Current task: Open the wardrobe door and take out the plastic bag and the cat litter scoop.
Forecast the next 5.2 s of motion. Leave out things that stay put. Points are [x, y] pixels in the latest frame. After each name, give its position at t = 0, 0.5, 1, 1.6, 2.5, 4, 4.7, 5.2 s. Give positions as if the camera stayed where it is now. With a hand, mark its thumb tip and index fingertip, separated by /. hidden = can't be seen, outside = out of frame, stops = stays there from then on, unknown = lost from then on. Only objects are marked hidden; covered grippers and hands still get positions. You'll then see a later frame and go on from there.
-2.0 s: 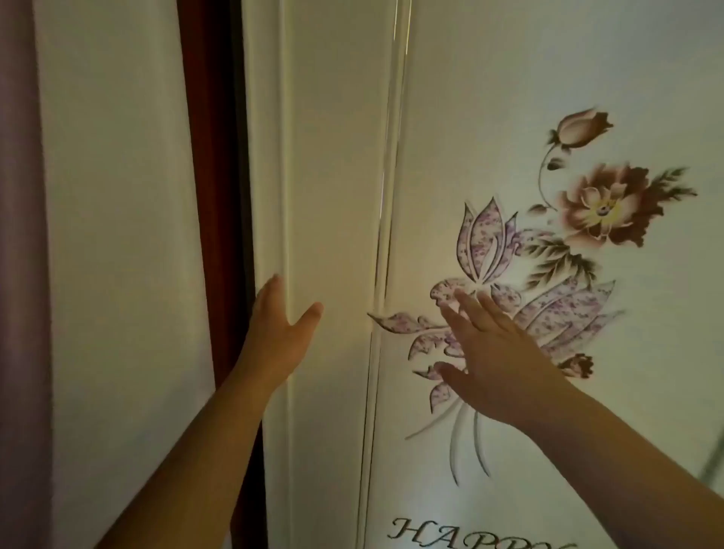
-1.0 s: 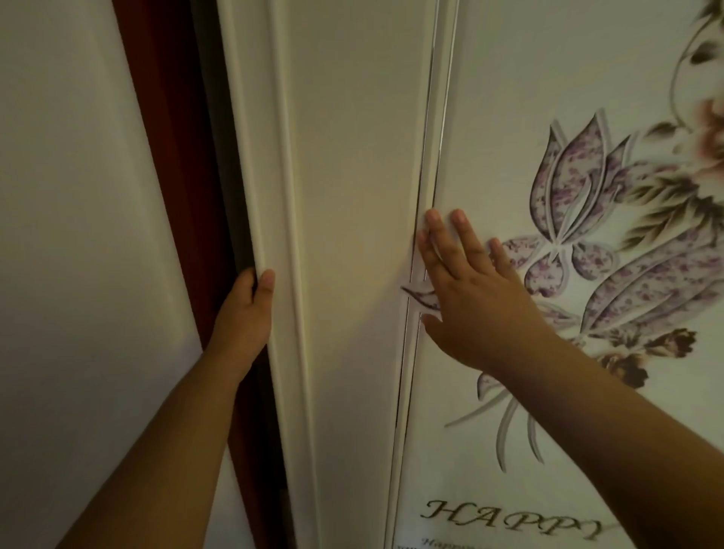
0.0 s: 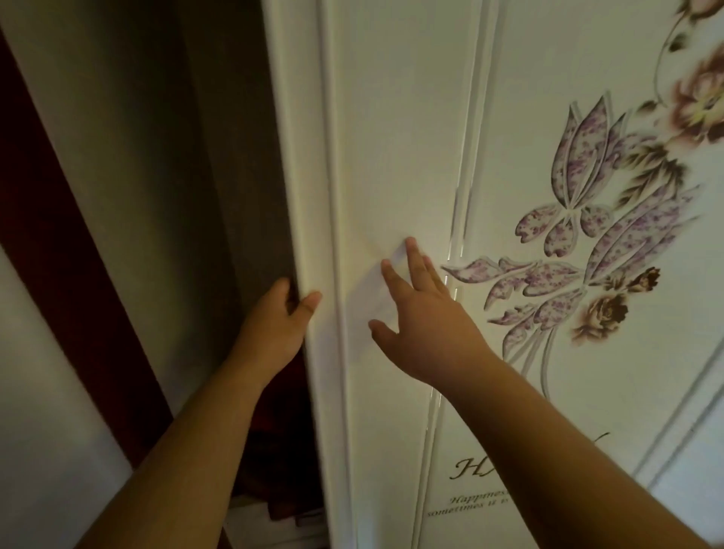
white sliding wardrobe door with floral print: [571, 283] [529, 331] [521, 333] [515, 331] [478, 353] hidden hidden hidden
orange-red plastic bag: hidden [68, 451] [68, 451] [68, 451] [68, 451] [89, 389] [140, 331] [105, 369]
left hand: [320, 291]/[308, 291] [311, 327]/[299, 313] [312, 335]/[302, 321] [312, 337]/[303, 320] [315, 364]/[307, 331] [72, 420]/[73, 421] [119, 390]/[116, 384] [110, 362]/[77, 326]
right hand: [371, 318]/[386, 252] [329, 370]/[353, 307] [324, 372]/[350, 312] [323, 369]/[351, 317] [335, 381]/[345, 342] [136, 399]/[159, 376] [145, 336]/[162, 329] [114, 362]/[124, 344]

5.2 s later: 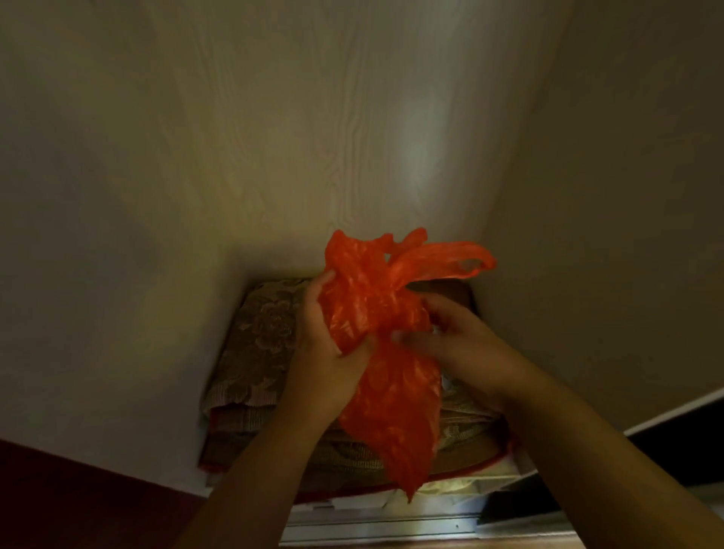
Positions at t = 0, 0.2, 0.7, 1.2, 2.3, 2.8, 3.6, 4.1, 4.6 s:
orange-red plastic bag: [387, 345] [400, 353] [387, 390] [375, 352] [393, 332] [391, 324] [380, 348] [351, 367] [360, 360]
left hand: [380, 329]/[335, 269] [381, 345]/[383, 286] [396, 351]/[375, 311] [367, 324]/[338, 286] [406, 359]/[373, 282] [419, 363]/[384, 273] [413, 374]/[392, 304] [348, 348]/[351, 331] [358, 340]/[360, 325]
right hand: [395, 333]/[390, 298] [402, 301]/[411, 268] [394, 315]/[387, 302] [373, 381]/[395, 274] [397, 340]/[381, 304] [399, 336]/[380, 327] [387, 345]/[378, 333] [407, 348]/[408, 354] [417, 392]/[426, 384]

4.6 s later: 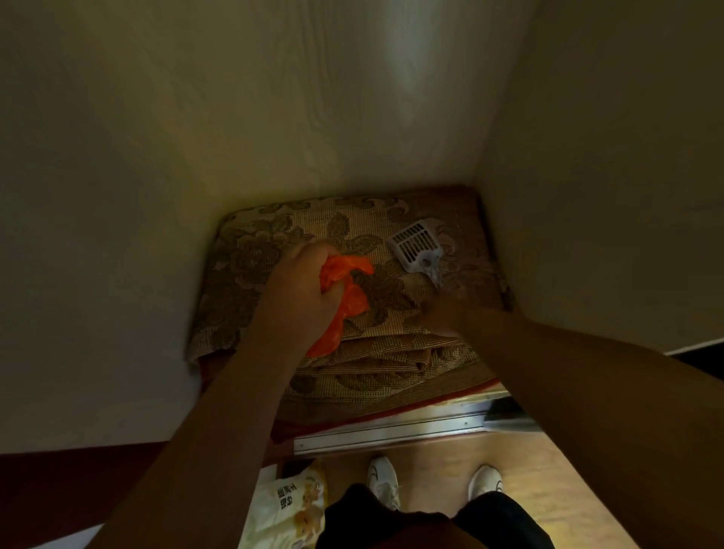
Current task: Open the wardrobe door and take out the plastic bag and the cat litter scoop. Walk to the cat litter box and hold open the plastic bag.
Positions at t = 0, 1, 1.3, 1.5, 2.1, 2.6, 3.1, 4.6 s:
orange-red plastic bag: [344, 298] [342, 289] [401, 291] [485, 322] outside outside outside outside
gray slotted cat litter scoop: [420, 251] [417, 252] [532, 221] [679, 230] hidden hidden hidden hidden
left hand: [339, 274]/[339, 256] [338, 265]/[337, 245] [418, 258]/[412, 225] [541, 262]/[518, 239] outside unknown
right hand: [418, 320]/[428, 309] [434, 284]/[453, 279] [521, 265]/[512, 268] [597, 282]/[602, 260] outside unknown

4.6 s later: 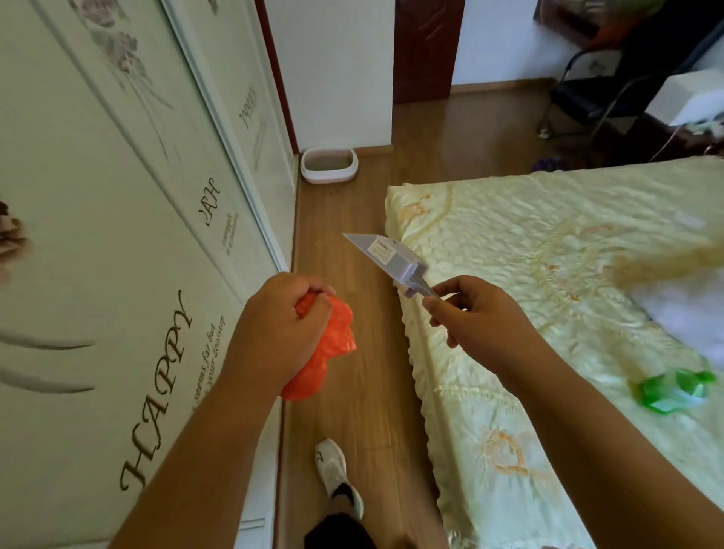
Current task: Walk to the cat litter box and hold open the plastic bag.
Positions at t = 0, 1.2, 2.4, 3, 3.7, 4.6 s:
orange-red plastic bag: [330, 337] [293, 121] [293, 53] [294, 40] [309, 26] [302, 28]
gray slotted cat litter scoop: [393, 260] [330, 85] [328, 35] [319, 21] [332, 8] [324, 20]
left hand: [323, 293]/[334, 287] [289, 100]/[295, 95] [291, 38]/[295, 37] [290, 25]/[293, 26] [306, 15]/[309, 12] [301, 19]/[304, 19]
right hand: [426, 293]/[429, 295] [345, 98]/[347, 104] [335, 44]/[338, 45] [328, 30]/[328, 33] [340, 16]/[338, 18] [331, 24]/[329, 29]

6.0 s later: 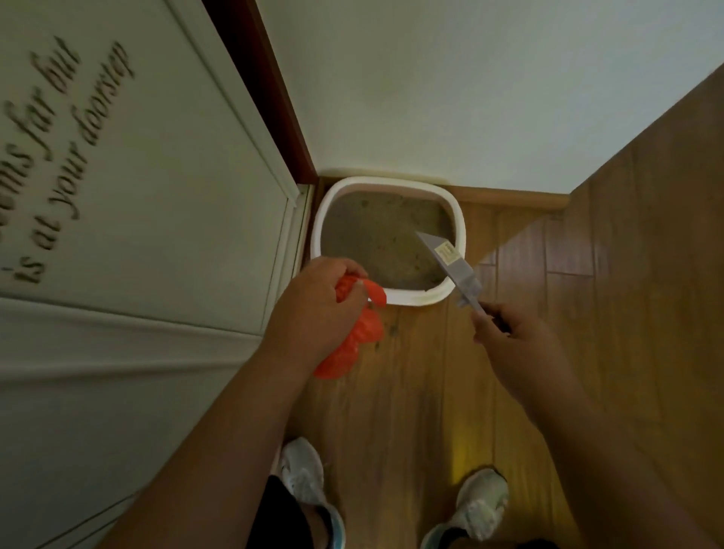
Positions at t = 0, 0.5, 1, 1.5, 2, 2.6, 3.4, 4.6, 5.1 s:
orange-red plastic bag: [360, 326] [384, 309] [395, 300] [400, 296] [417, 299] [426, 290] [410, 312] stops
gray slotted cat litter scoop: [452, 264] [443, 267] [453, 250] [451, 245] [449, 250] [494, 232] [464, 235] [500, 225] [501, 228]
left hand: [362, 282]/[369, 274] [386, 282]/[389, 280] [396, 274]/[400, 270] [395, 264]/[403, 261] [426, 288]/[414, 266] [385, 258]/[376, 236] [417, 284]/[415, 260] [413, 282]/[393, 276] [381, 253]/[388, 260]
right hand: [476, 311]/[466, 303] [455, 296]/[451, 295] [462, 277]/[452, 282] [456, 281]/[442, 292] [420, 297]/[427, 279] [469, 277]/[477, 285] [427, 284]/[434, 274] [467, 276]/[471, 269] [472, 275]/[470, 277]

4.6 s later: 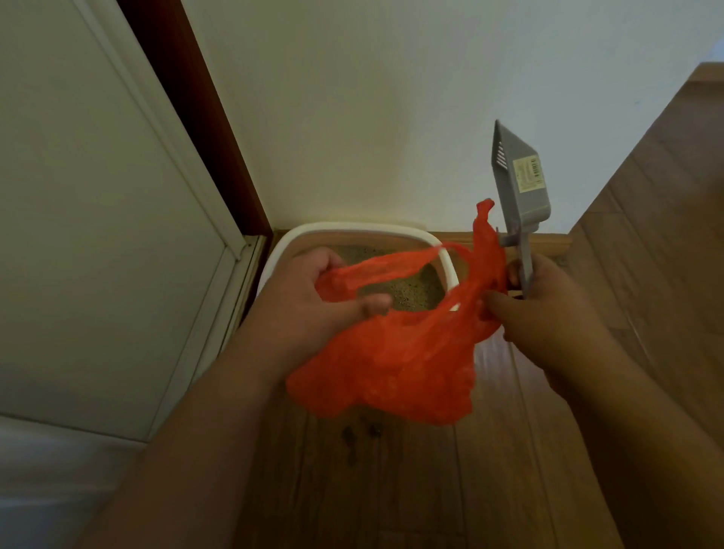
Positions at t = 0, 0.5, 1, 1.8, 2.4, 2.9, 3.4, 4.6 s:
orange-red plastic bag: [396, 357] [390, 361] [371, 380] [357, 381] [408, 382] [393, 360] [379, 374] [390, 403]
gray slotted cat litter scoop: [520, 187] [523, 192] [464, 205] [407, 258] [445, 229] [450, 241] [456, 276] [400, 308]
left hand: [389, 288]/[354, 286] [327, 236]/[342, 250] [351, 255]/[346, 266] [337, 242]/[313, 266] [383, 341]/[377, 319] [353, 350]/[328, 311] [268, 383]/[289, 326] [370, 421]/[396, 401]
right hand: [481, 286]/[485, 274] [490, 285]/[486, 288] [408, 311]/[448, 303] [387, 353]/[408, 316] [431, 332]/[440, 307] [466, 324]/[471, 283] [473, 373]/[487, 308] [411, 371]/[419, 354]

